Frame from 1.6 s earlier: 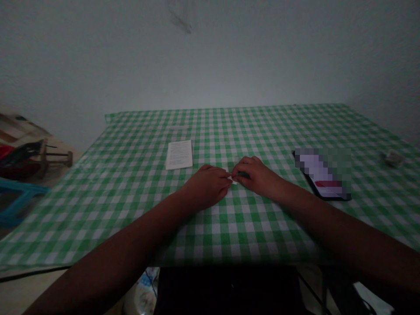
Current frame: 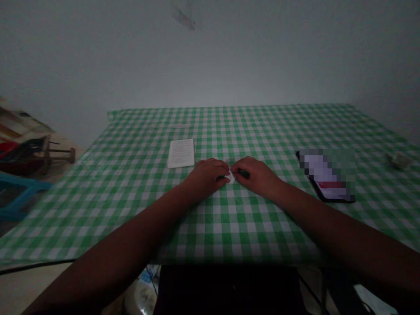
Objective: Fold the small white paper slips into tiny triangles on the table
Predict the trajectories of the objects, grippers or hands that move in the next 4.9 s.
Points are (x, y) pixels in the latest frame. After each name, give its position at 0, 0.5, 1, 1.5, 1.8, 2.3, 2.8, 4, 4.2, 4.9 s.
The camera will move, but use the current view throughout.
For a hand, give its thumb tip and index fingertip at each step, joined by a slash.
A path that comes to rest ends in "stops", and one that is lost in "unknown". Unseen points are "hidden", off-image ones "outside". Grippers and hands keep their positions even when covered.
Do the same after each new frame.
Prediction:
right hand: (236, 176)/(232, 176) (234, 186)/(232, 175) (231, 181)/(231, 174) (236, 179)/(234, 179) (233, 179)/(230, 179) (239, 183)/(235, 183) (238, 180)/(237, 179) (234, 178)/(233, 181) stops

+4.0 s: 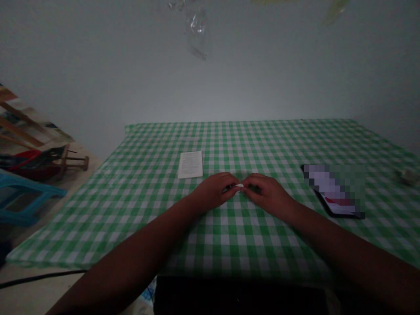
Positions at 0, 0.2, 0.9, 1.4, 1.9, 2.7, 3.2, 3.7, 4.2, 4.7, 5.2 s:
small folded white paper: (240, 186) (240, 186) (239, 186) (239, 186) (239, 186) (240, 187) (239, 180) (239, 177) (239, 180) stops
left hand: (240, 190)/(239, 189) (240, 189)/(239, 189) (237, 188)/(238, 188) (238, 190)/(238, 190) (238, 190)/(238, 190) (239, 186)/(238, 189) (233, 174)/(232, 180) (227, 175)/(224, 175) (232, 184)/(238, 182) (239, 185)/(235, 183) (240, 185)/(235, 184)
right hand: (242, 189)/(241, 192) (242, 189)/(241, 192) (242, 188)/(241, 191) (242, 189)/(242, 192) (242, 188)/(240, 190) (243, 186)/(243, 190) (245, 178)/(249, 182) (251, 172)/(254, 176) (243, 185)/(245, 174) (243, 182)/(248, 181) (243, 185)/(248, 181)

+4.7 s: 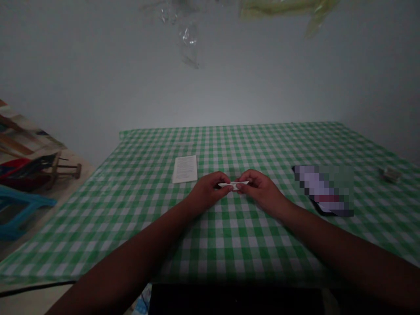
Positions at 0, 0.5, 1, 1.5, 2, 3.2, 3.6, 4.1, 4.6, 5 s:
left hand: (232, 188)/(229, 186) (233, 187)/(228, 187) (232, 191)/(232, 189) (228, 186)/(227, 186) (226, 186)/(226, 184) (226, 193)/(227, 193) (227, 205)/(228, 194) (224, 202)/(228, 194) (220, 201)/(226, 193) (220, 200)/(226, 193)
right hand: (236, 184)/(241, 184) (236, 187)/(241, 184) (235, 190)/(238, 175) (235, 190)/(231, 190) (239, 196)/(228, 185) (239, 202)/(232, 191) (242, 197)/(234, 190) (240, 198)/(230, 189) (251, 193)/(240, 188) (249, 189)/(243, 183)

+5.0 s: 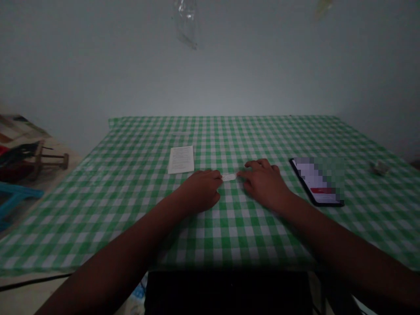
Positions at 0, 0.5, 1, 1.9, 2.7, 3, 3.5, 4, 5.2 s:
small folded white paper: (229, 177) (224, 178) (229, 175) (235, 153) stops
white printed paper slip: (181, 159) (181, 159) (180, 157) (214, 169) (221, 180) (223, 173) (216, 168) (213, 175) (211, 177)
left hand: (217, 192)/(223, 185) (216, 186)/(219, 181) (209, 172)/(203, 165) (225, 200)/(235, 190) (217, 179)/(225, 177) (219, 173)/(224, 168) (200, 184)/(215, 180) (218, 181)/(220, 172) (208, 183)/(214, 169)
right hand: (247, 180)/(240, 175) (235, 191)/(227, 181) (237, 181)/(235, 184) (240, 172)/(238, 157) (233, 190)/(230, 189) (227, 201)/(216, 181) (227, 197)/(227, 186) (228, 191)/(223, 181) (229, 201)/(223, 183)

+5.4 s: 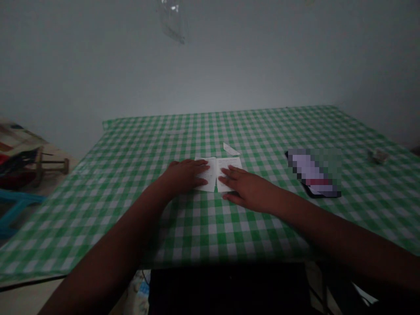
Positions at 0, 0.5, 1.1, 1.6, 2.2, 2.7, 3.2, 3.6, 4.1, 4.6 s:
white printed paper slip: (207, 175) (204, 176) (193, 181) (192, 186) (217, 190) (225, 175) stops
white printed paper slip: (229, 173) (230, 174) (228, 175) (223, 177) (189, 197) (181, 174) (173, 173) stops
left hand: (202, 181)/(209, 168) (199, 182)/(206, 169) (199, 174)/(197, 159) (191, 168)/(195, 162) (212, 170)/(211, 161) (195, 174)/(202, 165) (215, 186)/(219, 174) (218, 200)/(221, 179) (215, 190)/(219, 178) (217, 194)/(221, 183)
right hand: (224, 198)/(218, 180) (227, 197)/(220, 182) (228, 195)/(229, 183) (226, 195)/(226, 184) (226, 179)/(225, 170) (237, 175)/(237, 173) (237, 176)/(235, 171) (241, 176)/(231, 174) (240, 191)/(226, 189) (236, 182)/(233, 182)

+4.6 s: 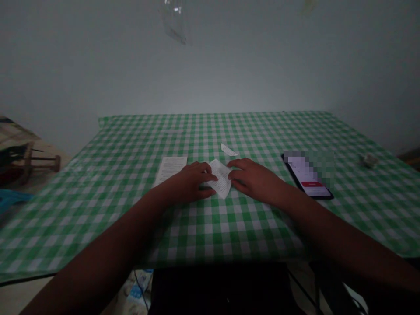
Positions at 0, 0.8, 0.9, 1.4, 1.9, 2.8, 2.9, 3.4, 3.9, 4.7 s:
white printed paper slip: (221, 178) (222, 185) (223, 185) (228, 190) (224, 185) (222, 180) stops
left hand: (213, 194)/(218, 184) (211, 187)/(220, 181) (213, 189)/(222, 186) (223, 198)/(230, 197) (223, 198)/(224, 190) (216, 191)/(220, 182) (215, 191)/(220, 182) (206, 182)/(212, 179) (207, 184)/(213, 179) (212, 188)/(216, 176)
right hand: (233, 182)/(229, 182) (230, 179)/(225, 174) (230, 179)/(228, 177) (230, 181)/(231, 183) (229, 182)/(227, 183) (230, 194)/(220, 184) (228, 196)/(219, 185) (227, 200)/(218, 186) stops

